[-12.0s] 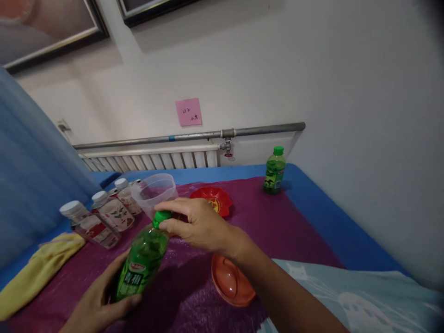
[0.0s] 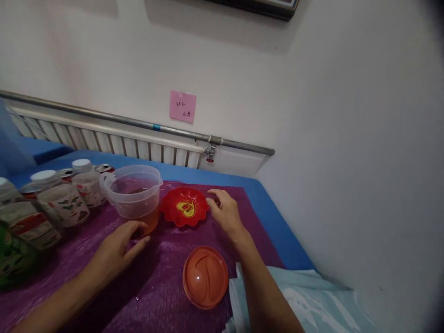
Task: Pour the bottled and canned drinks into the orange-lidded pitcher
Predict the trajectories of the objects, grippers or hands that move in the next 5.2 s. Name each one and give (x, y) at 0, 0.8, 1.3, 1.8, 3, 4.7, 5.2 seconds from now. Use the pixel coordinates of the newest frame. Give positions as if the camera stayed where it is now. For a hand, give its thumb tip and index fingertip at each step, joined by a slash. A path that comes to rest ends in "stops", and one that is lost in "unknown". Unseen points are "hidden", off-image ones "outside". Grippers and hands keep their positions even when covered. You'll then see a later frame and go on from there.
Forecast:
clear plastic pitcher: (137, 199) (137, 199) (136, 200) (147, 176) (151, 214) stops
red scalloped plate: (185, 207) (194, 201) (201, 196) (206, 194) (197, 162) (142, 166) (147, 169)
right hand: (208, 199)/(205, 193) (210, 202)/(212, 201) (219, 203)/(222, 199) (222, 202)/(226, 197) (222, 176)/(227, 170) (183, 189)/(181, 176) (183, 187)/(178, 181)

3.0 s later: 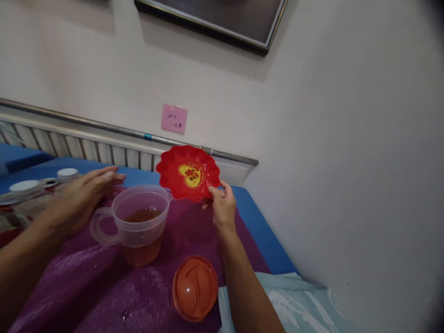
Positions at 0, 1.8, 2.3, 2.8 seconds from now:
red scalloped plate: (189, 173) (135, 175) (139, 178) (141, 178)
right hand: (211, 186)/(216, 180) (176, 198)/(174, 186) (175, 197)/(171, 191) (175, 197)/(170, 192)

